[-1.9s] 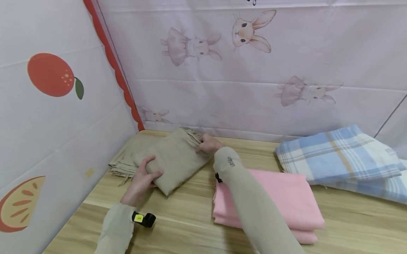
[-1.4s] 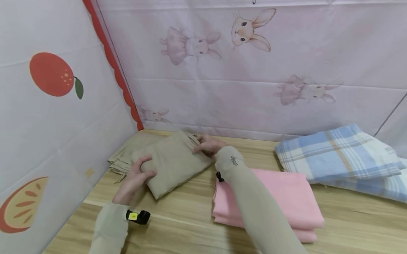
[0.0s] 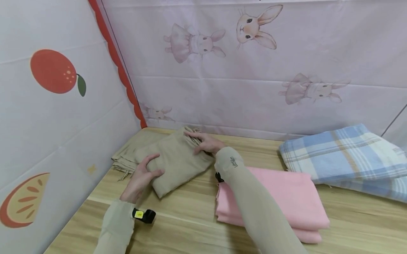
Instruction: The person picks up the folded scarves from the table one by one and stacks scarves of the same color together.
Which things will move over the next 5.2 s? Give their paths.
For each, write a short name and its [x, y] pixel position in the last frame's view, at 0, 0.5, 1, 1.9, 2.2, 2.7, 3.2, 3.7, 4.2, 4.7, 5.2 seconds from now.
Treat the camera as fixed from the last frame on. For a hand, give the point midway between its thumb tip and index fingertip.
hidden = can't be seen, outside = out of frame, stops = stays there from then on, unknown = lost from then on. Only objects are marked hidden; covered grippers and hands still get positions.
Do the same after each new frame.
left hand: [159, 162] [157, 160] [154, 151] [152, 148] [153, 151] [151, 156] [153, 155] [154, 150] stops
right hand: [187, 143] [189, 144] [190, 137] [192, 141] [193, 147] [187, 146] [189, 142] [192, 142] [194, 139] [196, 141] [196, 146]

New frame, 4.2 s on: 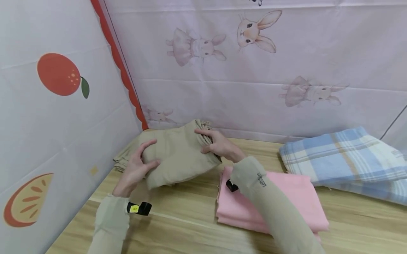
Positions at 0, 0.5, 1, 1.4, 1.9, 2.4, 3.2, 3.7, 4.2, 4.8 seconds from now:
folded beige fringed scarf: [180, 155] [181, 155] [180, 158] [177, 163] [175, 169] [172, 176] [169, 186] [170, 190] [170, 194] [171, 195]
left hand: [155, 150] [157, 149] [156, 151] [155, 155] [155, 159] [154, 164] [152, 172] [153, 174] [154, 178] [153, 183]
right hand: [195, 140] [197, 142] [197, 147] [196, 152] [194, 159] [192, 166] [188, 180] [189, 185] [190, 189] [191, 196]

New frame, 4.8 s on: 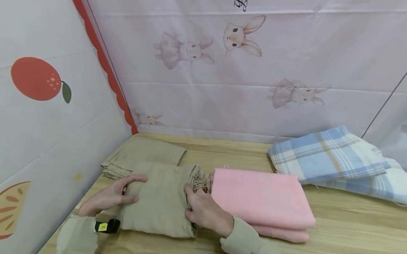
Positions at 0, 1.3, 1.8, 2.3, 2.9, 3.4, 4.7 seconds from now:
left hand: [142, 188] [145, 192] [142, 189] [135, 167] [131, 152] [129, 149] [128, 144]
right hand: [182, 199] [184, 203] [185, 208] [183, 167] [178, 151] [172, 152] [169, 153]

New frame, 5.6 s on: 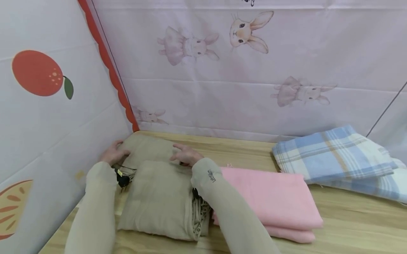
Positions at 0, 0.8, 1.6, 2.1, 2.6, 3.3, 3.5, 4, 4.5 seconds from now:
folded beige fringed scarf: [147, 152] [146, 153] [147, 152] [147, 141] [150, 134] [153, 138] [154, 139] [155, 140] [156, 143]
left hand: [124, 146] [127, 146] [128, 144] [124, 132] [124, 124] [126, 127] [127, 127] stops
right hand: [169, 151] [170, 152] [164, 156] [166, 144] [171, 131] [175, 134] [176, 134] [176, 134] [179, 137]

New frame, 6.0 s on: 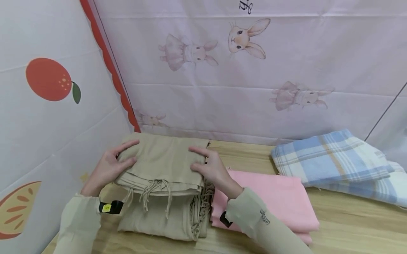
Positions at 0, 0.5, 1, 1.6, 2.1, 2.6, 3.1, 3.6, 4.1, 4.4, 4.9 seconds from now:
folded beige fringed scarf: [162, 217] [162, 217] [162, 217] [162, 217] [162, 217] [162, 217] [162, 217] [162, 217] [162, 217] [165, 232] [163, 220]
folded beige fringed scarf: [163, 163] [165, 170] [165, 178] [166, 185] [166, 189] [167, 193] [167, 196] [168, 197] [169, 195] [169, 194] [167, 184]
left hand: [136, 149] [140, 155] [138, 163] [138, 171] [139, 174] [143, 180] [143, 193] [148, 205] [152, 208] [153, 204] [150, 194]
right hand: [187, 156] [191, 163] [191, 170] [193, 179] [193, 182] [193, 188] [193, 191] [198, 213] [181, 237] [180, 234] [177, 219]

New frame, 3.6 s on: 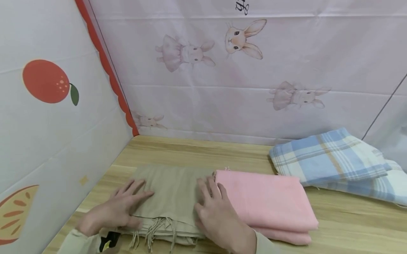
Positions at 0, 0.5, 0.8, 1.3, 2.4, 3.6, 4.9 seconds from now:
folded beige fringed scarf: [165, 239] [165, 239] [164, 237] [162, 224] [162, 216] [146, 213] [146, 213]
folded beige fringed scarf: [167, 199] [168, 197] [167, 196] [165, 186] [165, 181] stops
left hand: [147, 208] [150, 210] [151, 206] [148, 196] [145, 190] [232, 210] [249, 181]
right hand: [196, 215] [180, 239] [179, 236] [175, 221] [175, 213] [260, 213] [282, 176]

